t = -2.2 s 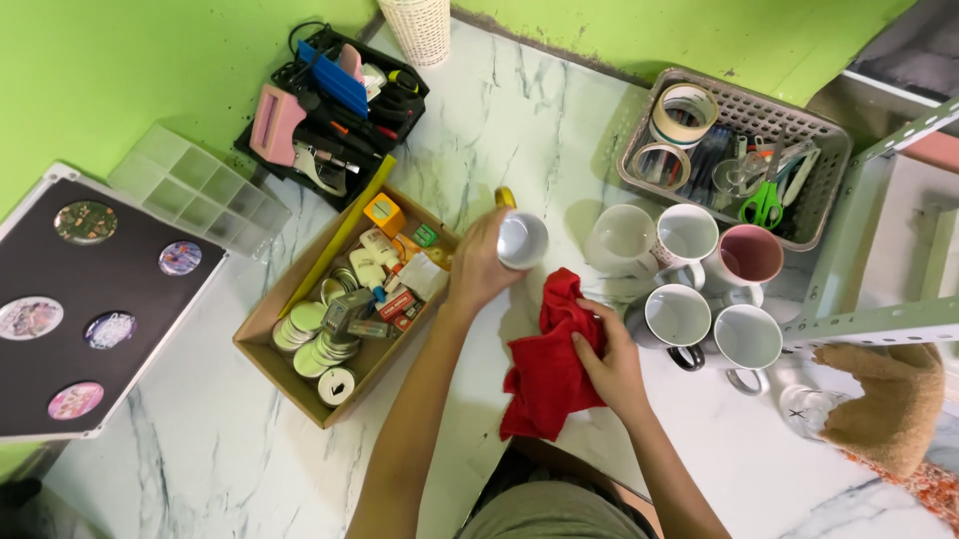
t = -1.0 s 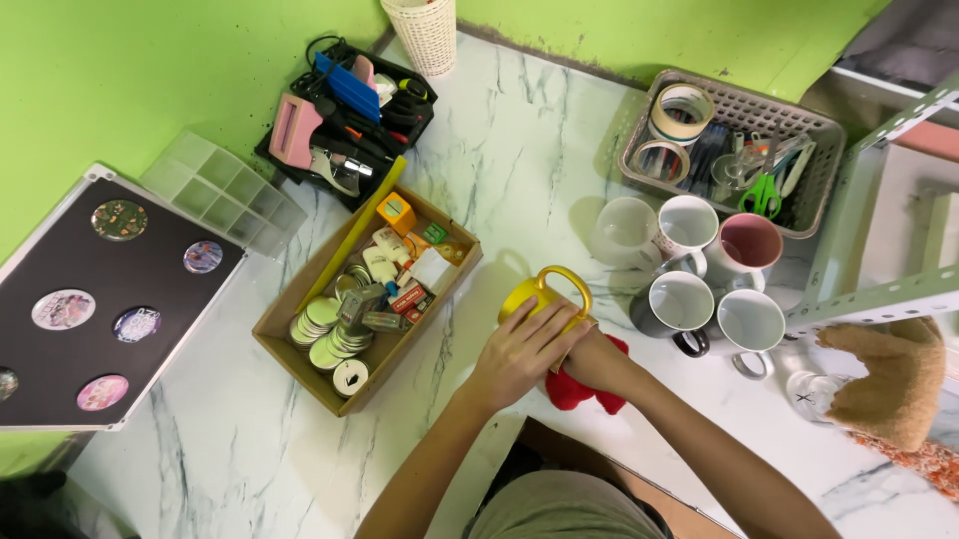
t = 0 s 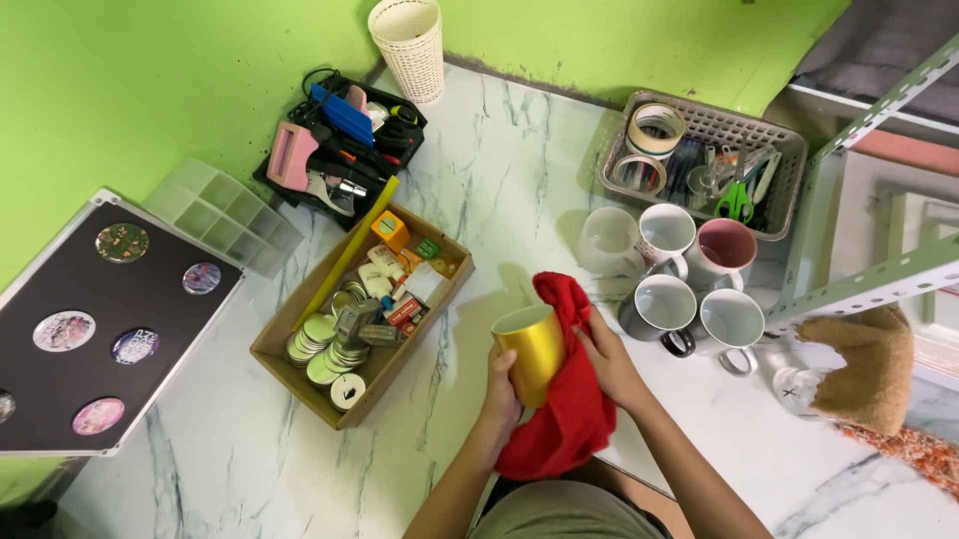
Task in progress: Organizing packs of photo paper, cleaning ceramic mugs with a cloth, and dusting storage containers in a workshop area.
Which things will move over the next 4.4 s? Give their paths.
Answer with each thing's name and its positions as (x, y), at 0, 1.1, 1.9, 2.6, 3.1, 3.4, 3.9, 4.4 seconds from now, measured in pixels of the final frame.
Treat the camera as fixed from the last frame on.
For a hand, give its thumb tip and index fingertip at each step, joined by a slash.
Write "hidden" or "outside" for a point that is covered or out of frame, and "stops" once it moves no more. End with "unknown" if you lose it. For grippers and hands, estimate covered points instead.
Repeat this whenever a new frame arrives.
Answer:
gold ceramic mug: (530, 353) (512, 333) (581, 299) (590, 303) (582, 293) stops
red cloth: (569, 392) (563, 415) (807, 449) (784, 459) stops
cardboard box of supplies: (364, 311) (364, 311) (364, 311) (364, 311) (364, 311) (364, 311) (370, 307) (379, 275)
left hand: (511, 352)/(522, 324) (483, 327)/(524, 312) (611, 323)/(566, 290) (613, 334)/(575, 281) (525, 370)/(514, 339) (407, 411)/(402, 397) (341, 417)/(315, 411) (361, 378)/(342, 374)
right hand: (576, 330)/(572, 298) (597, 411)/(579, 369) (779, 478)/(766, 451) (729, 493)/(713, 454) (623, 443)/(605, 412) (540, 437)/(515, 418) (449, 414)/(419, 390) (398, 358)/(387, 337)

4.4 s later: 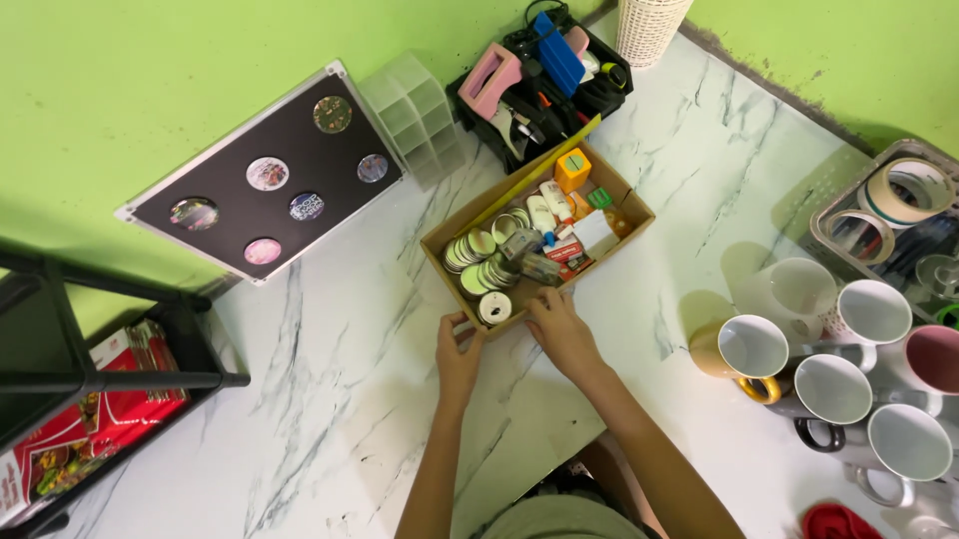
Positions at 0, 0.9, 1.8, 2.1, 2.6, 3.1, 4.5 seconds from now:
cardboard box of supplies: (536, 240) (629, 168) stops
clear plastic divided organizer: (414, 120) (414, 120) (474, 209) (535, 330) (559, 340) stops
left hand: (484, 328)/(467, 316) (488, 184)/(470, 161) (438, 223)/(397, 174) (511, 360)/(516, 282) (557, 384)/(556, 341) (738, 536)/(758, 533) outside
right hand: (528, 326)/(526, 302) (502, 188)/(495, 151) (497, 186)/(502, 188) (550, 303)/(538, 304) (640, 326)/(632, 298) (810, 538)/(831, 512) outside

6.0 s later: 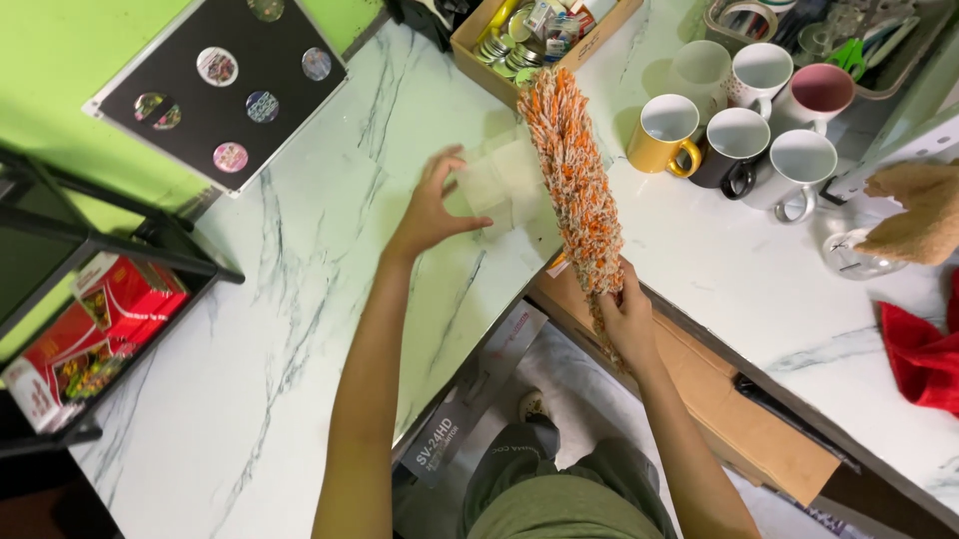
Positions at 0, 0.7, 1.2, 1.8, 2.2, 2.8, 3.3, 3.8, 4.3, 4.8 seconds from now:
clear plastic divided organizer: (502, 183) (471, 364) (443, 419) (436, 435) (464, 446) (460, 457) (471, 461) (444, 478) (448, 504) (454, 477)
orange fluffy duster: (575, 195) (519, 345) (499, 398) (497, 420) (464, 452) (480, 438) (475, 384) (513, 412) (476, 433) (460, 403)
left hand: (491, 222)/(466, 171) (457, 376)/(426, 365) (432, 446)/(417, 461) (428, 487)/(425, 495) (436, 508)/(462, 475) (413, 514)/(448, 481) (426, 524)/(416, 489) (464, 529)/(427, 521) outside outside
right hand: (602, 289)/(616, 255) (611, 408)/(594, 377) (566, 458)/(549, 421) (560, 465)/(543, 430) (553, 457)/(540, 439) (581, 444)/(563, 425) (566, 413)/(541, 386) (574, 421)/(553, 403) (560, 407)/(536, 398) (542, 410)/(519, 397)

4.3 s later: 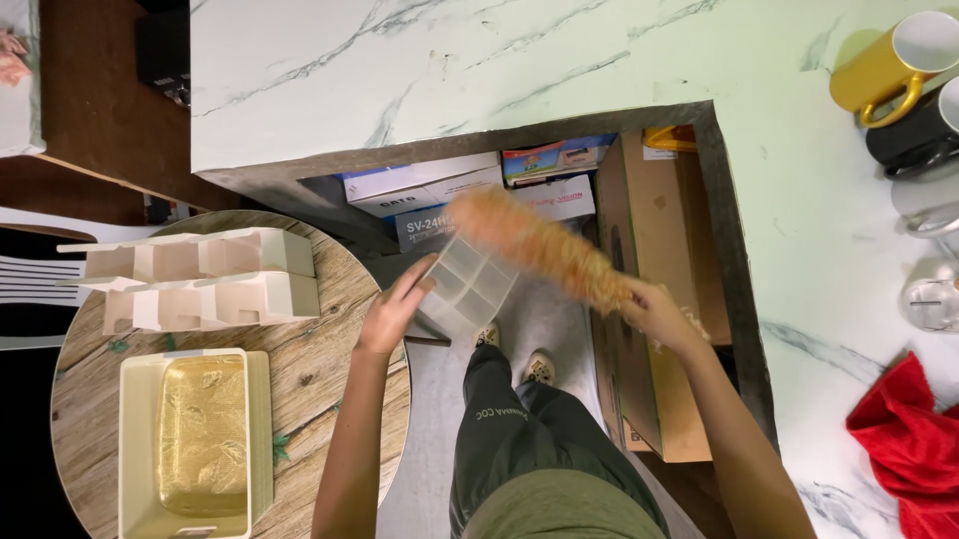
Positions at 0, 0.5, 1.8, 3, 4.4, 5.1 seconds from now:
clear plastic divided organizer: (470, 287) (490, 274) (520, 302) (414, 282) (422, 274) (428, 286)
orange fluffy duster: (551, 255) (564, 218) (564, 230) (546, 256) (556, 290) (568, 253)
left hand: (417, 296)/(432, 280) (426, 306)/(436, 294) (490, 287)/(487, 279) (396, 269)/(401, 263) (397, 263)/(419, 262) (399, 278)/(424, 277)
right hand: (620, 302)/(606, 278) (605, 290)/(595, 265) (551, 303)/(565, 277) (599, 281)/(580, 259) (602, 292)/(586, 276) (617, 271)/(603, 256)

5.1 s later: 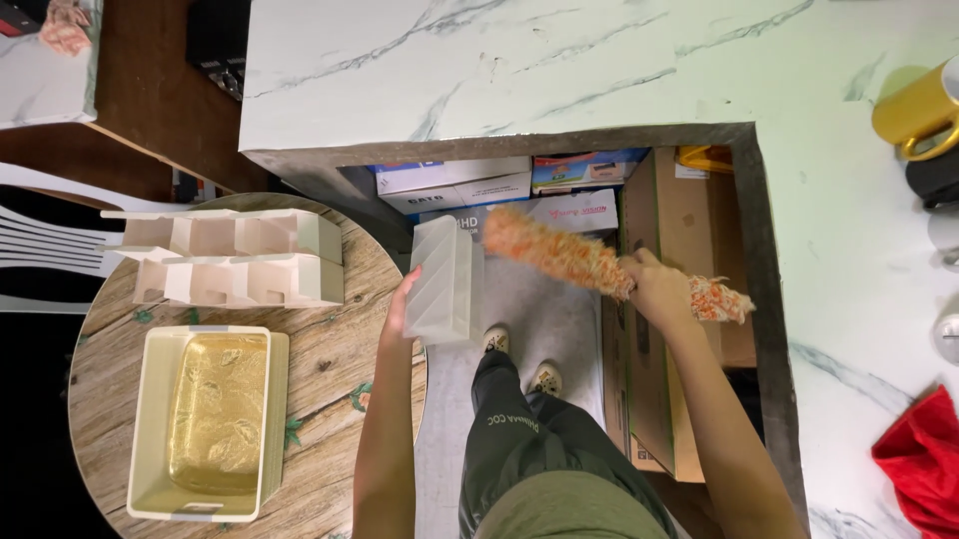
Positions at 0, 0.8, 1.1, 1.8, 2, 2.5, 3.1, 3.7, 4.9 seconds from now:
clear plastic divided organizer: (444, 280) (481, 282) (487, 290) (602, 327) (673, 335) (734, 315) (744, 97) outside outside
orange fluffy duster: (581, 260) (522, 244) (563, 242) (685, 277) (826, 301) (903, 384) outside stops
left hand: (416, 270)/(439, 271) (448, 249)/(473, 260) (454, 266)/(483, 269) (595, 334)/(601, 269) (647, 334)/(659, 263) (689, 287)/(704, 229) (692, 82)/(713, 75) outside outside
right hand: (634, 280)/(621, 264) (582, 301)/(568, 280) (586, 289)/(586, 274) (691, 375)/(711, 337) (804, 409)/(849, 380) (862, 469)/(918, 462) (764, 154)/(735, 142) outside outside

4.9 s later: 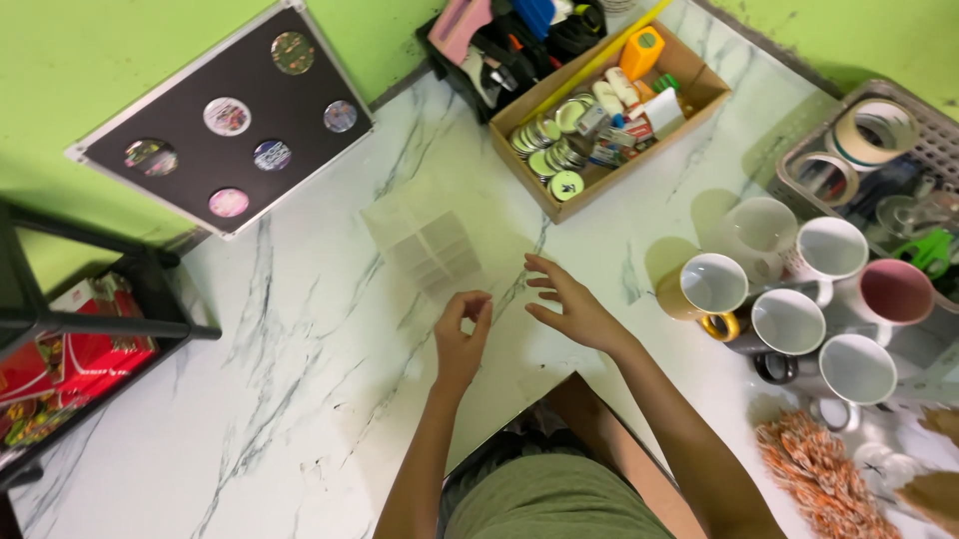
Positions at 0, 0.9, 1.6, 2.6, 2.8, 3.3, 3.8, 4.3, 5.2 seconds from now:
gray basket of stationery: (878, 172) (878, 172) (852, 200) (638, 310) (570, 345) (406, 395) (367, 389) (368, 375) (368, 375)
tan furry cover: (932, 497) (932, 497) (932, 497) (932, 497) (932, 497) (932, 497) (932, 497) (932, 497) outside
left hand: (487, 305)/(486, 298) (801, 190)/(812, 172) (789, 145)/(795, 129) (513, 341)/(506, 311) (457, 410)/(445, 382) (338, 492)/(320, 478) (302, 475)/(253, 479) (612, 432)/(622, 410) (874, 429)/(900, 416)
right hand: (528, 309)/(528, 255) (952, 288)/outside outside (795, 354)/(805, 344) (695, 357)/(702, 346) (492, 360)/(497, 346) (463, 352)/(464, 335) (640, 404)/(637, 367) outside

